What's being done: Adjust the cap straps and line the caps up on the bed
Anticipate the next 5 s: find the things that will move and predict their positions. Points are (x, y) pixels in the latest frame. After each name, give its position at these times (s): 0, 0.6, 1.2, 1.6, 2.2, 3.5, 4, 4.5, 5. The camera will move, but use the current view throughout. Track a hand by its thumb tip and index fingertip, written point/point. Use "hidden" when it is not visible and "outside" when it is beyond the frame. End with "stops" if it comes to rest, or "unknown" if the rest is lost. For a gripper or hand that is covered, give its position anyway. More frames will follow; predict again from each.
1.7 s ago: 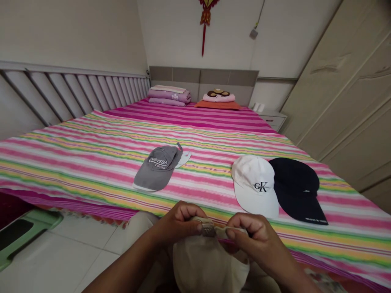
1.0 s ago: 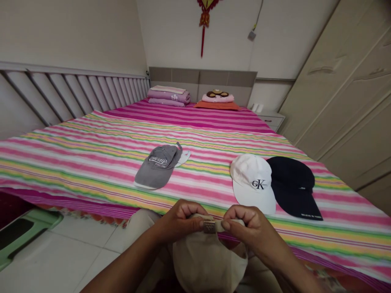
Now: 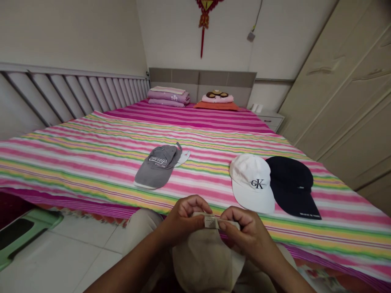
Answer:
beige baseball cap: (208, 257) (211, 260) (210, 256) (210, 257) (208, 256) (204, 256) (203, 256) (201, 256) (200, 253)
left hand: (212, 218)/(210, 213) (214, 232)/(213, 219) (215, 226)/(216, 214) (215, 227)/(215, 217) (212, 228)/(212, 216) (209, 232)/(209, 217) (209, 229)/(211, 216) (208, 210)/(212, 220) (204, 218)/(204, 219)
right hand: (219, 220)/(226, 231) (220, 218)/(226, 228) (225, 215)/(225, 226) (221, 220)/(225, 227) (218, 219)/(223, 225) (213, 223)/(218, 221) (214, 221)/(223, 217) (213, 223)/(223, 218) (222, 216)/(216, 226)

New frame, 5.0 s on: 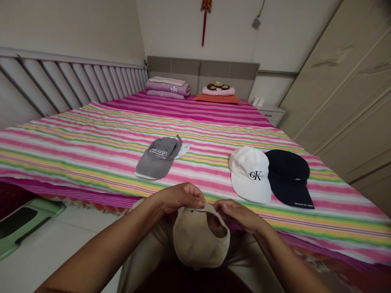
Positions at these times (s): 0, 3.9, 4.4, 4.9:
beige baseball cap: (200, 236) hidden (218, 206) (204, 186)

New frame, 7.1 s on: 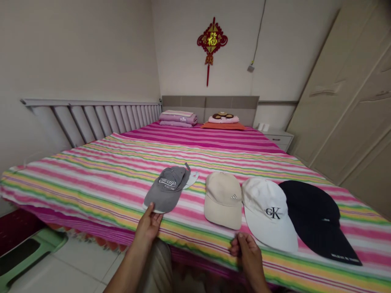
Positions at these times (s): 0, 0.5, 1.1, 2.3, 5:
gray cap with white lettering: (167, 187) (155, 177) (149, 184) (149, 179) (218, 265)
white cap with small dark logo: (191, 179) (179, 169) (151, 185) stops
left hand: (155, 205)/(154, 203) (147, 196)/(144, 186) (144, 210)/(144, 211) (141, 192)/(139, 192) (215, 220)/(220, 222)
right hand: (239, 231)/(237, 240) (239, 232)/(237, 240) (238, 232)/(237, 241) (239, 234)/(237, 242) (284, 256)/(274, 254)

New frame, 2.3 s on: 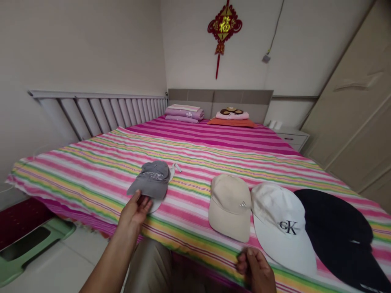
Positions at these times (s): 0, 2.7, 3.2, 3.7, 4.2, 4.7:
gray cap with white lettering: (151, 180) outside outside outside outside outside
left hand: (142, 193)/(140, 193) (224, 244)/(229, 244) (232, 266)/(234, 273) (237, 278)/(236, 254) (225, 256)/(228, 245) (220, 255)/(224, 239)
right hand: (247, 248)/(244, 256) outside (249, 261)/(244, 264) (239, 253)/(240, 267) (242, 245)/(231, 259) (235, 257)/(231, 272)

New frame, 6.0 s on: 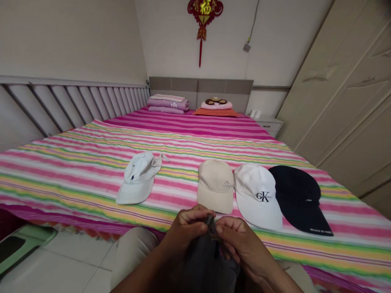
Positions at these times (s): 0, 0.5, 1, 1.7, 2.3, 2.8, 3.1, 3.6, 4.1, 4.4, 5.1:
gray cap with white lettering: (206, 265) (207, 266) (206, 268) (205, 269) (205, 267) (207, 269) (208, 272) (210, 273) (213, 263) stops
left hand: (208, 227)/(214, 215) (212, 231)/(217, 217) (213, 230)/(217, 225) (216, 234)/(214, 215) (215, 232)/(210, 232) (213, 233)/(210, 233) (212, 233)/(209, 234) (216, 237)/(213, 237) (219, 231)/(211, 229) (219, 234)/(208, 225) (216, 232)/(214, 224)
right hand: (214, 223)/(216, 236) (217, 224)/(218, 230) (219, 223)/(223, 224) (212, 226)/(209, 220) (212, 231)/(206, 228) (221, 217)/(220, 224) (224, 216)/(225, 221) (231, 216)/(230, 220) (223, 217)/(225, 224) (222, 218)/(223, 221) (220, 224)/(223, 226)

